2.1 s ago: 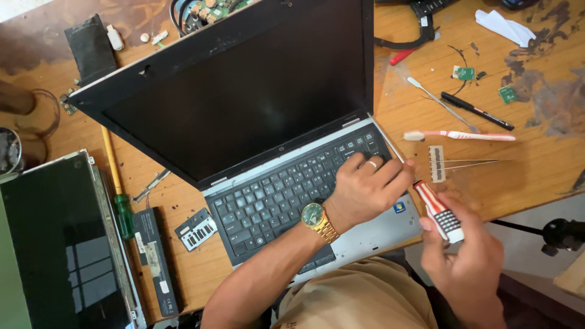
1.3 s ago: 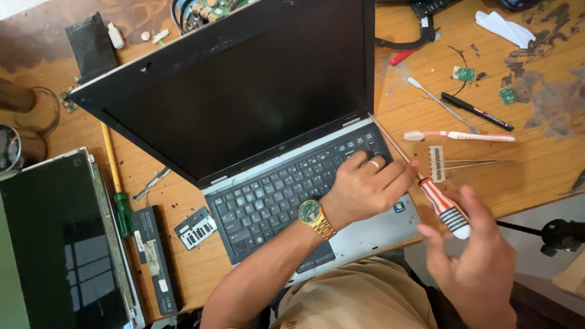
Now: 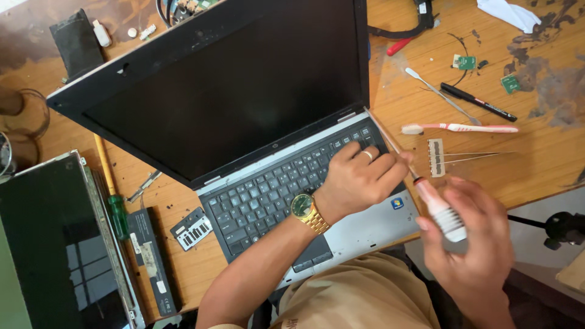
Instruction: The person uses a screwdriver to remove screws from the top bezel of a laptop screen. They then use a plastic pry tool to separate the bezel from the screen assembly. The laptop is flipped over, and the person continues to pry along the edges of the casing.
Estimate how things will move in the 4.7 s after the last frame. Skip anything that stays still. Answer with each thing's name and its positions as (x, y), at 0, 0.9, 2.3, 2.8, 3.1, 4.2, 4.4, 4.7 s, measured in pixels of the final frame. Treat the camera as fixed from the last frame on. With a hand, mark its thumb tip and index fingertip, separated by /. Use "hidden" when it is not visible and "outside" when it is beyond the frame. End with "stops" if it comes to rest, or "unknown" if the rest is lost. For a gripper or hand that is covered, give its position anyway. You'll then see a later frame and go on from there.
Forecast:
screwdriver with red and white flag-pattern handle: (420, 182) (461, 204) (378, 112) (376, 151) (364, 170) (325, 249) (324, 245) (329, 242)
left hand: (405, 163)/(406, 158) (379, 152)/(389, 136) (347, 122)/(347, 115) (351, 130)/(360, 139) (341, 150)/(349, 159) (167, 220)/(166, 216) (174, 211)/(174, 212) (177, 214)/(178, 213)
right hand: (427, 215)/(450, 195) (461, 228)/(484, 224) (365, 110)/(373, 103) (357, 144)/(362, 136) (344, 163)/(348, 154) (345, 307)/(358, 254) (346, 304)/(356, 249) (350, 302)/(363, 243)

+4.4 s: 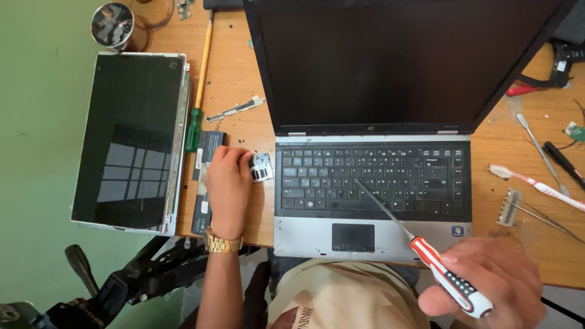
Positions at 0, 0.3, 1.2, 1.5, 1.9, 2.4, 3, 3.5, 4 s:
screwdriver with red and white flag-pattern handle: (417, 242) (424, 242) (377, 205) (368, 193) (350, 197) (349, 189) (334, 200) (342, 204) (344, 201)
left hand: (248, 154)/(246, 154) (251, 158)/(251, 158) (261, 160)/(257, 160) (295, 132)/(263, 100) (264, 94)/(292, 105) (261, 95)/(296, 96) (262, 95)/(294, 108) (261, 93)/(294, 91) (323, 198)/(346, 183)
right hand: (424, 305)/(453, 259) (431, 304)/(462, 257) (374, 243)/(397, 222) (364, 222)/(380, 203) (350, 229)/(357, 211) (332, 225)/(366, 199) (311, 245)/(334, 204) (334, 235)/(337, 222) (339, 251)/(330, 234)

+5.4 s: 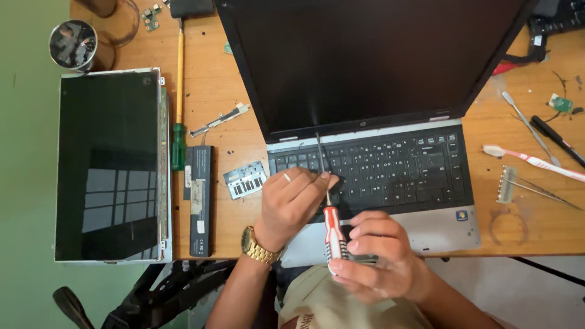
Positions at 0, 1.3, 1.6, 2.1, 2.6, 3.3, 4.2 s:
screwdriver with red and white flag-pattern handle: (330, 209) (330, 211) (329, 211) (345, 232) (349, 245) (302, 209) (292, 207)
left hand: (335, 177)/(328, 179) (335, 172)/(326, 173) (326, 181)/(322, 181) (312, 173)/(303, 158) (250, 184)/(249, 170) (237, 167)/(236, 160) (256, 158)/(244, 138)
right hand: (335, 267)/(337, 266) (327, 277)/(334, 266) (336, 286)/(333, 263) (350, 268)/(362, 263) (361, 281)/(381, 274) (309, 238)/(311, 235) (300, 248)/(297, 253)

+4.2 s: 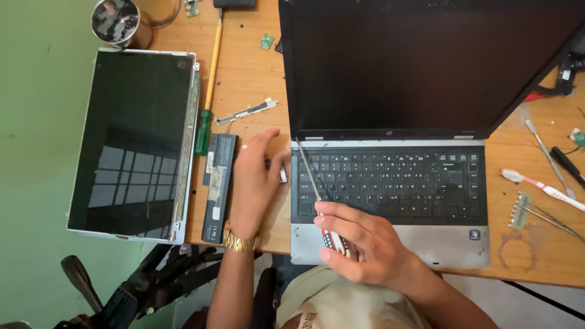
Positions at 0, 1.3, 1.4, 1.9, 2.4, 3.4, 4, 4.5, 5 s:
screwdriver with red and white flag-pattern handle: (321, 206) (297, 208) (295, 206) (293, 207) (295, 204) (300, 207) (300, 207) (300, 211) (329, 236)
left hand: (284, 152)/(276, 132) (308, 160)/(304, 156) (308, 161)/(302, 156) (298, 174)/(299, 159) (298, 171)/(298, 162) (308, 170)/(299, 162) (305, 170)/(298, 162) (303, 164)/(291, 168) (296, 162)/(299, 151)
right hand: (323, 246)/(323, 251) (294, 267)/(296, 260) (290, 261)/(284, 257) (295, 250)/(288, 249) (297, 254)/(295, 250) (307, 198)/(302, 191) (311, 202)/(299, 193) (310, 202)/(302, 195) (324, 223)/(322, 218)

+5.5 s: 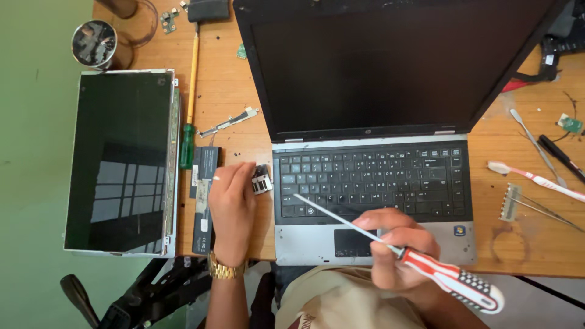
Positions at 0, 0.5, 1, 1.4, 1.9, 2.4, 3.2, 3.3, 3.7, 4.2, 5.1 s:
screwdriver with red and white flag-pattern handle: (404, 254) (420, 241) (447, 170) (406, 86) (363, 103) (331, 66) (305, 69) (291, 72) (322, 72) (315, 77) (331, 127)
left hand: (248, 174)/(251, 164) (256, 188)/(254, 184) (260, 119)/(245, 113) (311, 21)/outside (322, 22)/outside (320, 10)/(322, 1) (332, 1)/(312, 11) outside/(311, 12) (336, 13)/(322, 1) (323, 33)/(315, 15) (341, 48)/(332, 32)
right hand: (373, 242)/(388, 235) (395, 228)/(413, 222) (416, 151)/(433, 144) (377, 64)/(388, 61) (368, 89)/(350, 69) (329, 87)/(334, 41) (306, 59)/(308, 49) (300, 53)/(287, 42) (305, 73)/(311, 48) (312, 56)/(306, 44) (319, 112)/(324, 99)

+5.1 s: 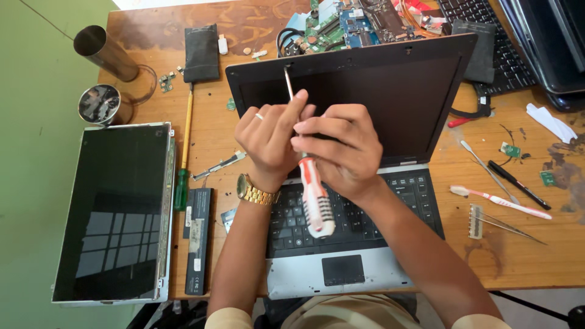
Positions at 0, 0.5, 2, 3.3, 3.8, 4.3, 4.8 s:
screwdriver with red and white flag-pattern handle: (306, 161) (314, 181) (473, 246) (455, 221) (473, 185) (492, 159) (497, 140)
left hand: (309, 103)/(301, 92) (311, 98)/(293, 88) (284, 72)/(279, 75) (238, 215)/(235, 209) (241, 201)/(238, 195) (248, 191)/(242, 185) (298, 162)/(285, 158)
right hand: (296, 150)/(297, 139) (302, 161)/(310, 158) (454, 220)/(471, 223) (435, 212)/(445, 208) (454, 175)/(468, 172) (470, 149)/(488, 145) (474, 126)/(493, 121)

